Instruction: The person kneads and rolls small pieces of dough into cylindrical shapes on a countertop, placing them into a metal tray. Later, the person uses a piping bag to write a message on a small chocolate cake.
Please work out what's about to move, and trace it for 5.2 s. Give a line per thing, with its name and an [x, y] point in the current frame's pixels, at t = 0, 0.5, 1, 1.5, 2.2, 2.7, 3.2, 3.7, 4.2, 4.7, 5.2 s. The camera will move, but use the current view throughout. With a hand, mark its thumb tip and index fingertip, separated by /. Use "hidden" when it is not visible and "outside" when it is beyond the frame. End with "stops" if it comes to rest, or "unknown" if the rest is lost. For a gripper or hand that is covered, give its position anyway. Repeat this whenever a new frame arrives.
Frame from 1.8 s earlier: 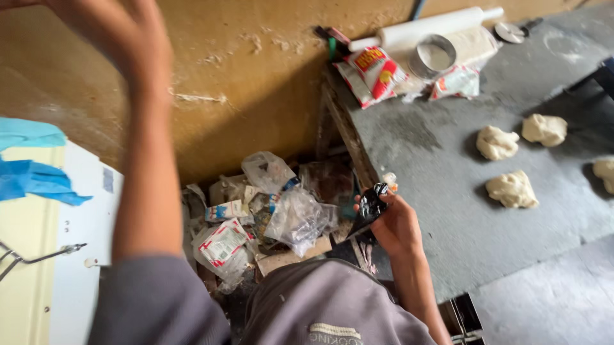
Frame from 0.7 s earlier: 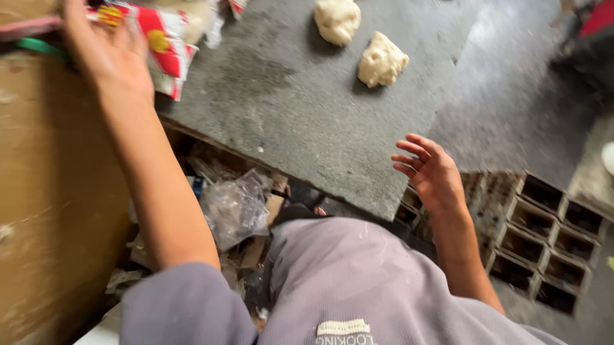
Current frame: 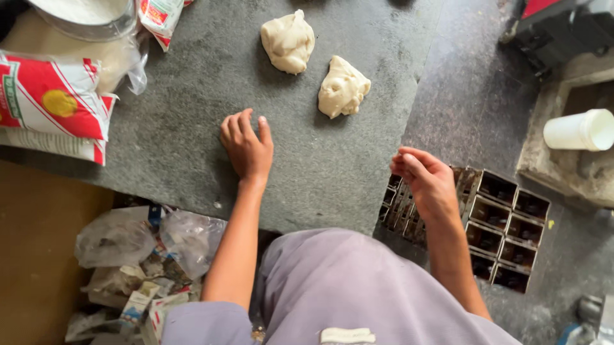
tiny scrap of dough: hidden hidden hidden [334, 22] [337, 31] [377, 56] [377, 69] [377, 82] hidden hidden hidden
left hand: [261, 118]/[249, 111] [270, 118]/[254, 110] [274, 112]/[257, 103] [269, 116]/[253, 107] [267, 115]/[250, 107] [268, 116]/[250, 109] [265, 115]/[247, 108] [270, 119]/[252, 111] [277, 130]/[267, 122] [271, 177]/[262, 159] [261, 171]/[251, 158]
right hand: [409, 159]/[401, 151] [374, 81]/[375, 74] [372, 82]/[372, 80] [346, 33]/[338, 25] [352, 38]/[343, 33] [383, 64]/[378, 56] [322, 36]/[318, 33] [387, 93]/[381, 84] [436, 182]/[430, 182] [332, 214]/[330, 207] [324, 250]/[316, 215]

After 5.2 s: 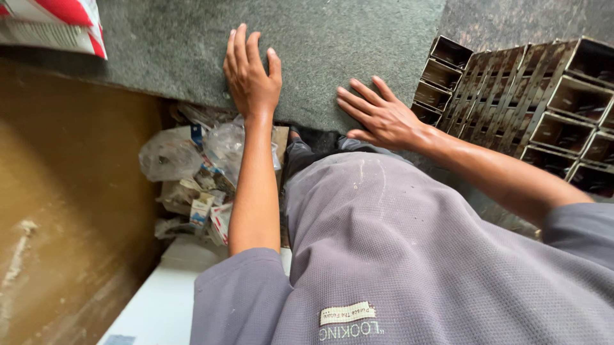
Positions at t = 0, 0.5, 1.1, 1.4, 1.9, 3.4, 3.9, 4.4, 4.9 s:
right hand: [345, 136]/[336, 98] [360, 113]/[355, 82] outside [393, 8]/[383, 13] [356, 108]/[350, 105] [354, 142]/[346, 103] [347, 141]/[334, 101] [314, 113]/[304, 73] [353, 139]/[345, 103]

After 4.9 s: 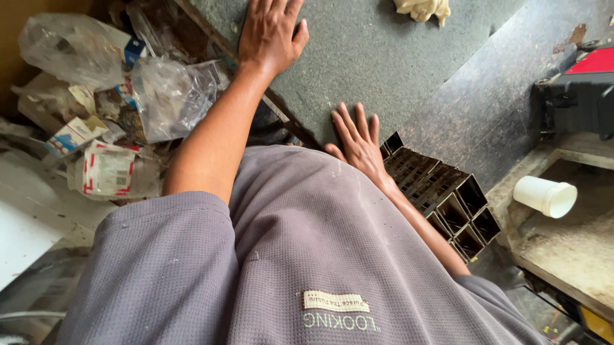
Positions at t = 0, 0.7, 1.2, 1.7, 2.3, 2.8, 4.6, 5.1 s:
tiny scrap of dough: hidden [343, 105] hidden hidden hidden [429, 56] hidden hidden
right hand: [326, 146]/[336, 111] [350, 124]/[344, 109] [442, 65]/[445, 65] [402, 78]/[416, 62] [418, 88]/[446, 53] [429, 77]/[457, 49] [433, 126]/[463, 61] [506, 99]/[547, 26]

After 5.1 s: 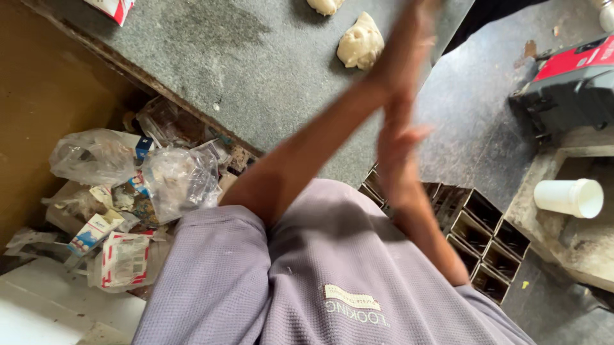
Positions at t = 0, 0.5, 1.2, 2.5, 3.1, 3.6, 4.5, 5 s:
tiny scrap of dough: hidden hidden [407, 75] hidden hidden [226, 93] hidden hidden
left hand: [394, 18]/outside [365, 17]/outside outside [321, 46]/outside [375, 138]/[383, 72] [156, 57]/outside [81, 133]/[109, 47] [133, 116]/[170, 40]
right hand: [424, 106]/[437, 49] [383, 135]/[430, 57] [372, 126]/[413, 63] [329, 87]/[345, 0] [458, 44]/outside [286, 184]/[245, 97] [218, 199]/[182, 122] [214, 166]/[189, 72]

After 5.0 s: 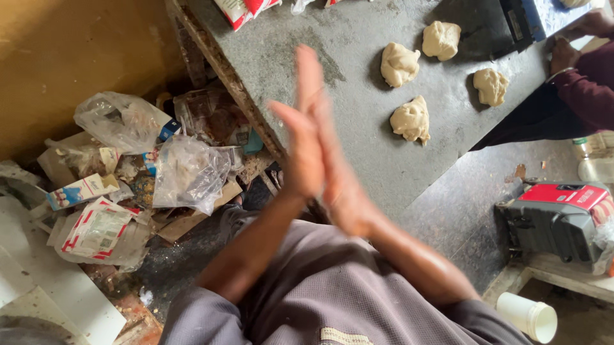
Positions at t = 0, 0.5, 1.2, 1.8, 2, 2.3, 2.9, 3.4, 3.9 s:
piece of pale dough: [400, 64] [400, 64] [400, 64] [400, 64] [400, 64] [401, 71] [395, 77] [393, 85] [398, 194]
left hand: [274, 115]/[314, 69] [155, 104]/[209, 59] [218, 111]/[270, 96] [366, 96]/[360, 80] [410, 81]/[412, 54] [417, 64]/[412, 51] [385, 76]/[390, 55] [413, 83]/[402, 74] [436, 187]/[427, 176]
right hand: [346, 181]/[325, 99] [293, 217]/[250, 160] [259, 201]/[254, 141] [426, 256]/[390, 232] [387, 244]/[378, 243] [397, 244]/[385, 243] [418, 201]/[408, 195] [421, 211]/[410, 205] [423, 182]/[406, 170]

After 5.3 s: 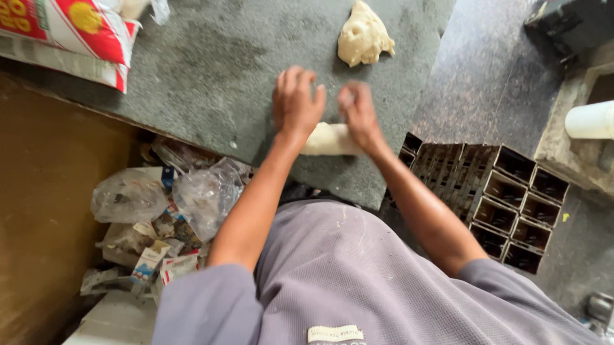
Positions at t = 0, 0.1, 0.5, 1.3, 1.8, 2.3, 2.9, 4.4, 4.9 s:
piece of pale dough: [328, 140] [336, 139] [337, 175] [348, 156] [361, 146] [352, 137] [353, 138] [361, 139] [364, 122]
left hand: [317, 86]/[309, 75] [334, 79]/[322, 58] [346, 153]/[340, 125] [313, 138]/[300, 124] [311, 144]/[301, 134] [315, 128]/[306, 129] [316, 126]/[308, 129] [328, 133]/[315, 113] [363, 154]/[360, 117]
right hand: [344, 99]/[346, 92] [359, 72]/[357, 65] [343, 158]/[350, 130] [393, 129]/[392, 123] [406, 141]/[409, 138] [366, 140]/[369, 135] [420, 221]/[424, 221] [395, 132]/[396, 132] [377, 141]/[375, 125]

